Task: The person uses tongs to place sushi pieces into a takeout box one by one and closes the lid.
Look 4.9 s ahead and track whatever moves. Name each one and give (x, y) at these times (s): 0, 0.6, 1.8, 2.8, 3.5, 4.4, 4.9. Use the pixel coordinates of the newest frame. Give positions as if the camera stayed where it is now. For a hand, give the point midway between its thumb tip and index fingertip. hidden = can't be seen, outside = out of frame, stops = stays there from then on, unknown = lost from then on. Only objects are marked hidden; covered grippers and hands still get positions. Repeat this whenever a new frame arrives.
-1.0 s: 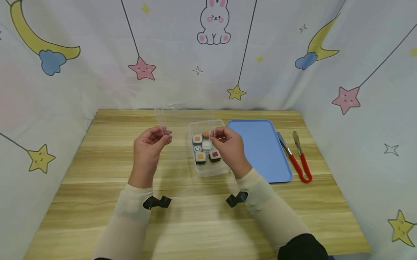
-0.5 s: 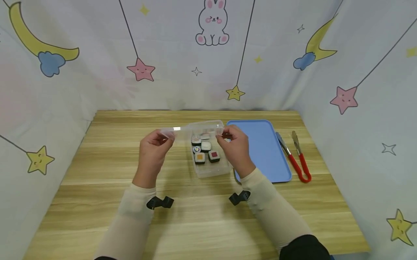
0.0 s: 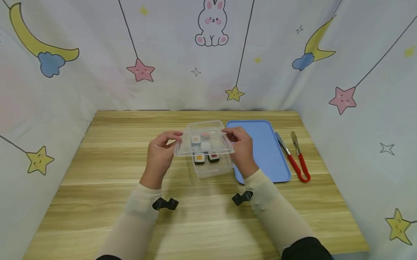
clear plastic lid: (203, 142) (210, 146) stops
left hand: (179, 141) (186, 144) (187, 143) (191, 142) (189, 141) (197, 141) (200, 138)
right hand: (218, 133) (226, 134) (222, 136) (222, 136) (222, 139) (204, 144) (204, 138)

